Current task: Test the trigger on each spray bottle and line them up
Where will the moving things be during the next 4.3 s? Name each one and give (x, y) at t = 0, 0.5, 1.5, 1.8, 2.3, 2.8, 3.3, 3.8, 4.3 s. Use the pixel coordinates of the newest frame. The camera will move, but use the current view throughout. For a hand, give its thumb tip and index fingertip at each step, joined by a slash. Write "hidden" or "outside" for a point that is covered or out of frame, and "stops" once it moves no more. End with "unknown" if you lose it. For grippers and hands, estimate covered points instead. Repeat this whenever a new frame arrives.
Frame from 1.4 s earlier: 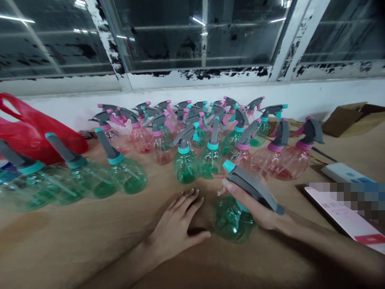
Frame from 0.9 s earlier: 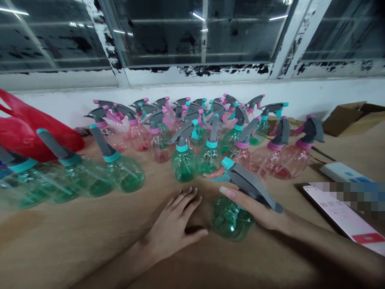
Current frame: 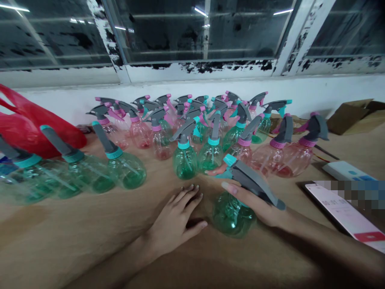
right hand: (223, 186)/(215, 177) (225, 185)/(220, 186) (225, 185)/(216, 174) (225, 186)/(217, 174) (224, 186)/(216, 174) (223, 188)/(220, 182) (224, 184)/(218, 174) stops

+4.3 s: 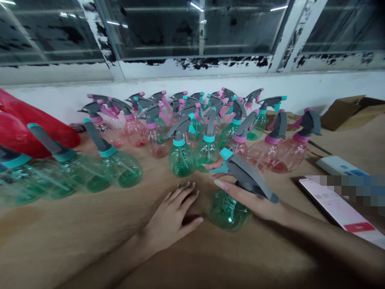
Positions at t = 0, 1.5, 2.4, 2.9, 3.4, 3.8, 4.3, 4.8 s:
green spray bottle with grey and teal trigger: (232, 200) (233, 199) (233, 199) (233, 200) (234, 198) (232, 196) (232, 197) (213, 210)
right hand: (216, 184)/(211, 169) (218, 182)/(212, 170) (218, 184)/(213, 171) (219, 186)/(212, 171) (222, 181)/(218, 176) (220, 179)/(215, 166) (221, 180)/(214, 165) (198, 195)/(191, 175)

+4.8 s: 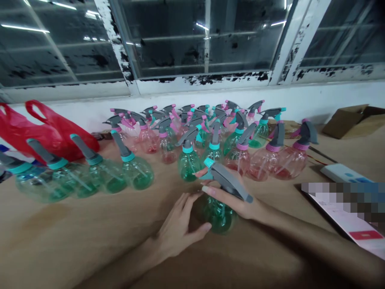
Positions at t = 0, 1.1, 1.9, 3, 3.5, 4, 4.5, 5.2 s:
green spray bottle with grey and teal trigger: (219, 206) (158, 181) (159, 168) (161, 165) (160, 163) stops
green spray bottle with grey and teal trigger: (189, 161) (189, 161) (188, 163) (190, 165) (194, 166) (193, 165) (194, 192) (222, 197)
left hand: (204, 221)/(203, 194) (160, 187)/(151, 173) (163, 173)/(153, 159) (166, 176)/(150, 168) (166, 173)/(148, 164) (166, 171)/(146, 162) (196, 214)/(182, 179) (235, 229)/(212, 187)
right hand: (206, 192)/(200, 177) (177, 176)/(183, 170) (178, 164)/(192, 149) (183, 171)/(194, 157) (191, 173)/(196, 159) (188, 172)/(194, 159) (204, 206)/(190, 183) (209, 184)/(209, 172)

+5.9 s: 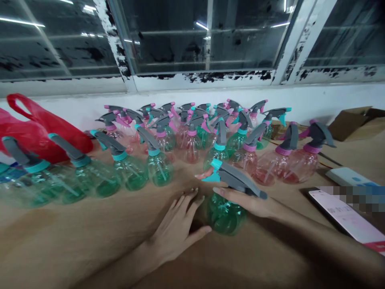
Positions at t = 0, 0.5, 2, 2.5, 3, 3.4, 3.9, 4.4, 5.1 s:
right hand: (215, 191)/(201, 178) (215, 191)/(210, 190) (214, 195)/(205, 183) (215, 190)/(210, 188) (215, 191)/(207, 182) (214, 191)/(207, 181) (214, 191)/(208, 183) (217, 191)/(214, 190) (216, 193)/(207, 182)

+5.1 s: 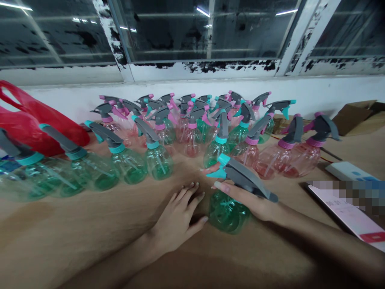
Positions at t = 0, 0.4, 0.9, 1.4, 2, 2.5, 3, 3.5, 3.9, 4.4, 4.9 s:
right hand: (217, 186)/(208, 175) (215, 186)/(207, 174) (216, 186)/(207, 175) (217, 185)/(217, 189) (215, 186)/(208, 173) (215, 186)/(207, 174) (215, 186)/(208, 174) (218, 183)/(214, 183) (216, 186)/(209, 174) (216, 186)/(210, 175) (225, 212)/(226, 197)

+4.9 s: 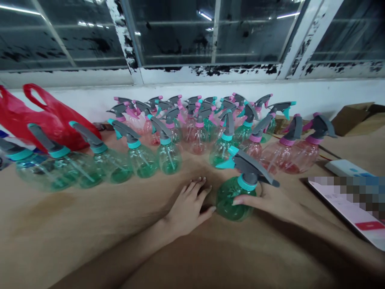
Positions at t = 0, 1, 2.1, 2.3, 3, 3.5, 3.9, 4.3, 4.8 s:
green spray bottle with grey and teal trigger: (238, 193) (205, 162) (197, 150) stops
green spray bottle with grey and teal trigger: (224, 148) (224, 148) (224, 148) (224, 148) (223, 147) (232, 162) (242, 183) (258, 188) (264, 188)
left hand: (213, 209)/(210, 188) (203, 216)/(210, 212) (253, 240)/(258, 221) (262, 229)/(265, 212) (261, 241)/(263, 207) (228, 220)/(235, 207) (241, 207)/(228, 175) (259, 215)/(241, 183) (260, 219)/(245, 179)
right hand: (233, 197)/(233, 186) (200, 165)/(207, 151) (227, 153)/(225, 150) (236, 147)/(235, 146) (220, 144)/(227, 141) (233, 163)/(234, 155) (257, 188)/(244, 169) (262, 189)/(253, 152) (261, 165)/(251, 155)

